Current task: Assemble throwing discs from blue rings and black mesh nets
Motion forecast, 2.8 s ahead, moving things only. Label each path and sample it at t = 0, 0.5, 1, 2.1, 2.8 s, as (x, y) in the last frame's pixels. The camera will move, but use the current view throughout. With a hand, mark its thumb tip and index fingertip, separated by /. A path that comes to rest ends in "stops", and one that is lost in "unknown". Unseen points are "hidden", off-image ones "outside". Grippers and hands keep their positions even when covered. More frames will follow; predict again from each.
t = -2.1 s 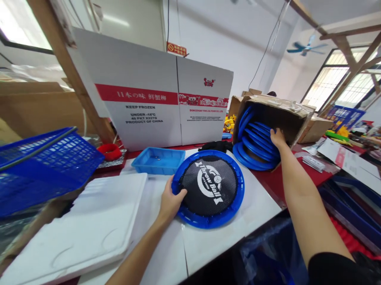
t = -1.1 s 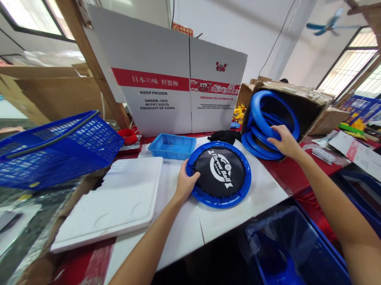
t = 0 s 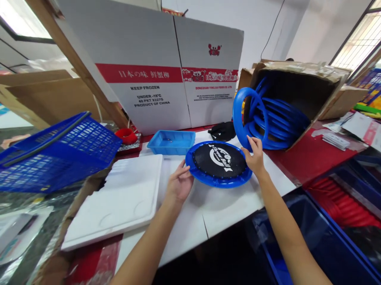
blue ring with black mesh net: (219, 163) (226, 162) (218, 159) (214, 229) (217, 250)
blue plastic ring: (251, 121) (226, 134) (221, 145) (216, 227) (220, 248)
left hand: (191, 168)/(190, 158) (209, 174)/(208, 159) (210, 169)/(210, 161) outside/(211, 239) outside/(212, 256)
right hand: (244, 148)/(247, 135) (236, 153)/(234, 141) (231, 160)/(229, 150) (272, 274)/(253, 254) outside

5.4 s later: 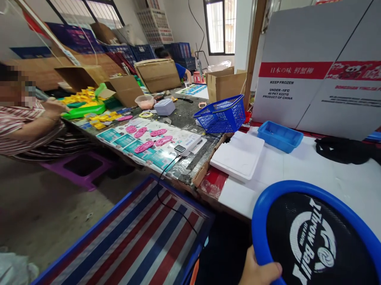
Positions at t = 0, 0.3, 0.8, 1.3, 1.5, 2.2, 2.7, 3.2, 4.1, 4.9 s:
blue ring with black mesh net: (318, 241) (317, 241) (317, 244) (288, 248) (272, 237) (274, 230) (277, 242) (290, 279) (281, 278) (276, 271)
blue plastic ring: (318, 241) (317, 241) (317, 244) (288, 248) (272, 237) (274, 230) (277, 242) outside outside outside
left hand: (285, 269)/(269, 247) (289, 265)/(276, 246) (279, 267)/(271, 246) (251, 255)/(241, 243) (247, 250)/(239, 236) (247, 231)/(239, 222) (239, 222)/(233, 221) (249, 268)/(239, 240) outside/(263, 259) outside/(242, 254)

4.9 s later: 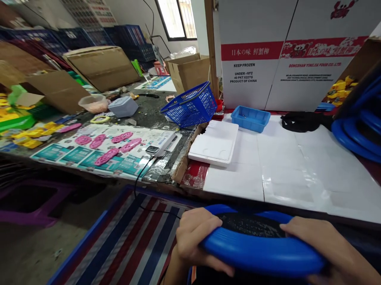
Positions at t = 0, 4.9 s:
blue ring with black mesh net: (253, 230) (263, 246)
left hand: (239, 274)/(223, 226) (259, 269)/(233, 229)

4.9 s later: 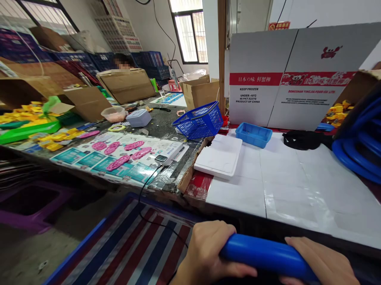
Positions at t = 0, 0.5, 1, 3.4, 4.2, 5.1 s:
blue ring with black mesh net: (265, 257) (264, 257) (263, 252) (257, 220) (273, 248) (266, 246)
blue plastic ring: (265, 256) (264, 255) (263, 252) (257, 220) (273, 255) (266, 252)
left hand: (260, 279)/(236, 240) (239, 280)/(226, 231) outside/(255, 228) (204, 213)/(209, 195) (261, 277)/(262, 238) (255, 268)/(260, 240)

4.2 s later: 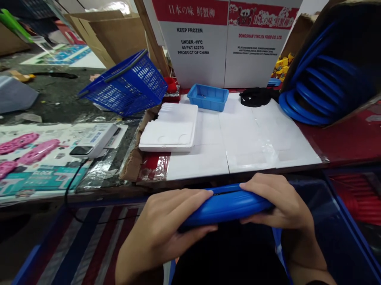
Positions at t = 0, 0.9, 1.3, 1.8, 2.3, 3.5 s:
blue ring with black mesh net: (225, 201) (221, 201) (216, 198) (222, 200) (218, 198) (214, 195)
blue plastic ring: (225, 207) (221, 206) (216, 204) (222, 207) (218, 206) (214, 202)
left hand: (215, 230)/(213, 197) (212, 223)/(214, 199) (181, 228)/(185, 198) (211, 230)/(207, 184) (207, 224)/(196, 197) (211, 217)/(205, 196)
right hand: (241, 222)/(238, 187) (235, 221)/(227, 196) (245, 214)/(240, 183) (246, 219)/(241, 184) (239, 216)/(237, 191) (228, 209)/(225, 192)

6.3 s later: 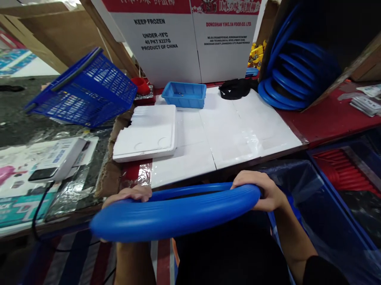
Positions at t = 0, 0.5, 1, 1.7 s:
blue ring with black mesh net: (179, 207) (189, 197) (193, 200) (191, 173)
blue plastic ring: (179, 214) (189, 200) (192, 209) (191, 173)
right hand: (244, 217)/(233, 187) (233, 208)/(226, 182) (235, 211)/(224, 189) (240, 159)/(235, 152)

